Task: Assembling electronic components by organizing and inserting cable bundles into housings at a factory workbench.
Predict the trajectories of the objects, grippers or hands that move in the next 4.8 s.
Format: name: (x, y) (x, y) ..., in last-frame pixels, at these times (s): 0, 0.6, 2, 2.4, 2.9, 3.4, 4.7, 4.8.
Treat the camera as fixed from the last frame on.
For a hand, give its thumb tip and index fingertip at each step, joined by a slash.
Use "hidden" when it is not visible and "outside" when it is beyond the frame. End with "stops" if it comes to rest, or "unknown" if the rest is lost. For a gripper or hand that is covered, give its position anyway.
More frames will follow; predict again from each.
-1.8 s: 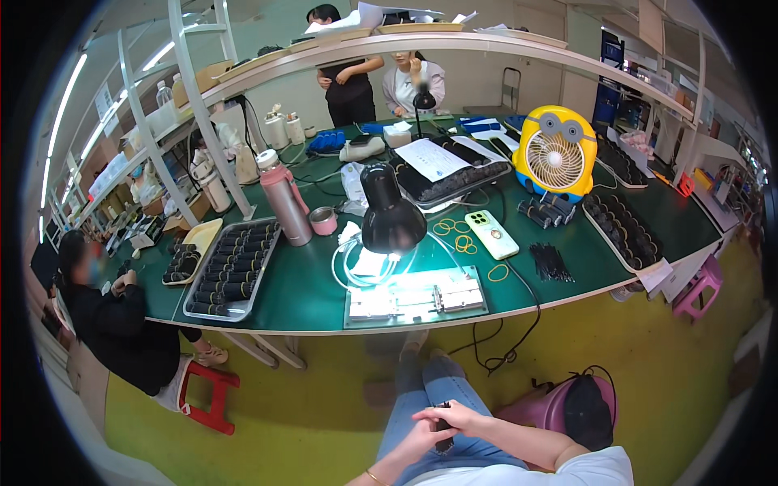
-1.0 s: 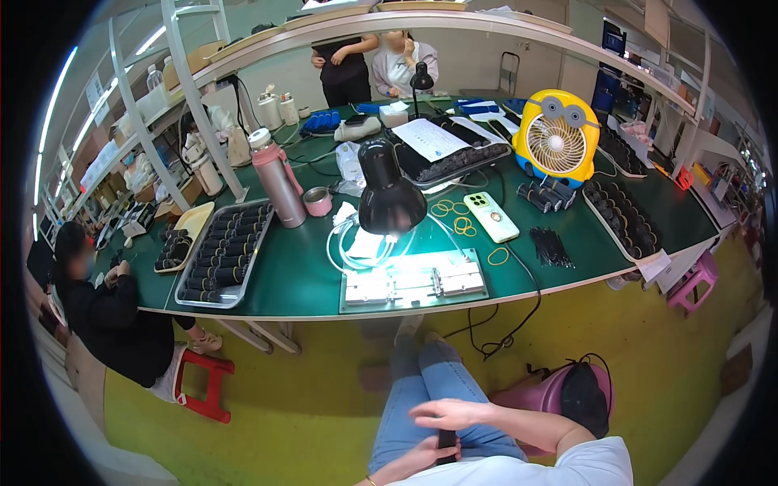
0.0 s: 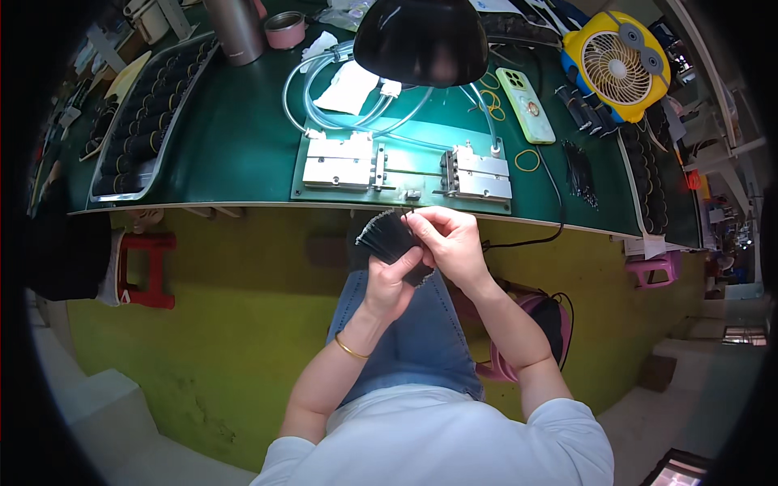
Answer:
right hand: (411, 218)/(405, 222) (415, 207)/(405, 212) (414, 203)/(402, 215) (421, 197)/(407, 209) stops

